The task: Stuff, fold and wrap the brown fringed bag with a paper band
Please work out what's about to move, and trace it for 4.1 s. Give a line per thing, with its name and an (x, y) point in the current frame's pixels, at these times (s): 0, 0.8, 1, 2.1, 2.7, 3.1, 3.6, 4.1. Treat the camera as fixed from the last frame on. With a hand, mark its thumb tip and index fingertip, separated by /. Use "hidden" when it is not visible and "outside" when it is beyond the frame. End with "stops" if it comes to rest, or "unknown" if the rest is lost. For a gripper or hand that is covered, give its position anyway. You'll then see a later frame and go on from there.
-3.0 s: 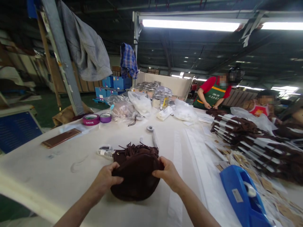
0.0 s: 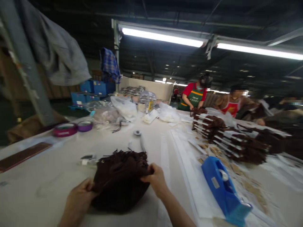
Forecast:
brown fringed bag: (121, 181) (116, 184) (115, 183) (119, 181) (115, 182) (115, 179) (115, 180) (115, 181)
right hand: (140, 182)/(147, 176) (139, 183)/(138, 184) (139, 185)/(138, 184) (139, 184)/(138, 184) (148, 189)/(145, 185) (113, 189)/(112, 180) (143, 159)/(141, 159) (121, 171)/(119, 162)

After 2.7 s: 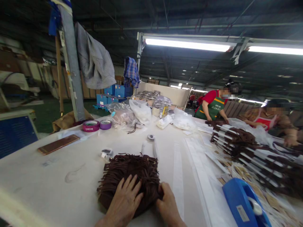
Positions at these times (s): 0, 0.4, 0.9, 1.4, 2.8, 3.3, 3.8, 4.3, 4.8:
left hand: (141, 192)/(142, 181) (130, 193)/(134, 180) (132, 193)/(133, 180) (131, 192)/(133, 180) (131, 193)/(133, 181) (133, 193)/(133, 181) (134, 194)/(133, 181) (135, 195)/(134, 181) (129, 201)/(137, 185)
right hand: (161, 197)/(158, 192) (128, 187)/(127, 177) (158, 164)/(155, 163) (136, 171)/(134, 162) (139, 159)/(138, 159) (162, 155)/(158, 155) (163, 183)/(158, 174) (172, 194)/(167, 192) (161, 205)/(154, 193)

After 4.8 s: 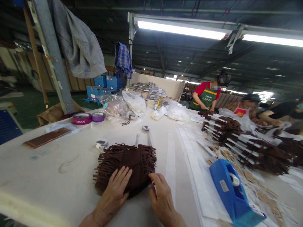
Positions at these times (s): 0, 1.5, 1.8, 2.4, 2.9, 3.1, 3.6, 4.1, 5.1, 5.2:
left hand: (125, 186)/(132, 171) (125, 187)/(132, 173) (123, 188)/(132, 172) (123, 177)/(132, 171) (115, 169)/(119, 171) (113, 170)/(119, 169) (109, 178)/(113, 167) (144, 159)/(144, 159) (154, 166)/(148, 162) (152, 167)/(149, 163)
right hand: (155, 186)/(148, 176) (163, 173)/(164, 172) (149, 163)/(148, 166) (143, 176)/(151, 173) (144, 177)/(145, 167) (144, 178)/(145, 169) (147, 175)/(149, 166) (155, 166)/(154, 166) (152, 170)/(153, 171) (152, 171)/(153, 172)

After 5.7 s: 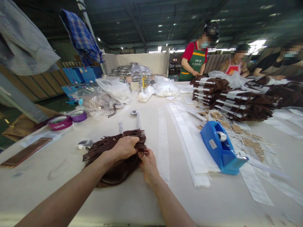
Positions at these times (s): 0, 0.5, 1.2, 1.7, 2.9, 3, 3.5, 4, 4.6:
brown fringed bag: (116, 159) (111, 164) (113, 161) (108, 163) (111, 163) (110, 164) (112, 163) (108, 165) (106, 162)
left hand: (135, 149)/(136, 149) (131, 150)/(132, 147) (140, 162)/(141, 163) (138, 175)/(142, 167) (80, 194)/(79, 191) (80, 195)/(81, 191) (82, 193)/(89, 183) (71, 194)/(80, 179) (109, 171)/(112, 159)

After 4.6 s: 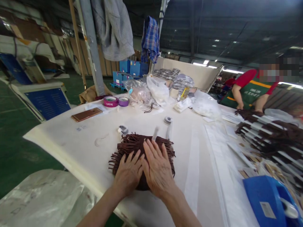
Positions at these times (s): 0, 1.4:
left hand: (140, 167)/(145, 156) (151, 167)/(154, 158)
right hand: (147, 162)/(145, 148) (172, 189)/(168, 174)

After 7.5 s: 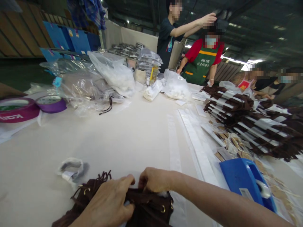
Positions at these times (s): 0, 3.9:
brown fringed bag: (125, 208) (216, 207)
right hand: (145, 198)/(139, 195) (225, 222)/(218, 187)

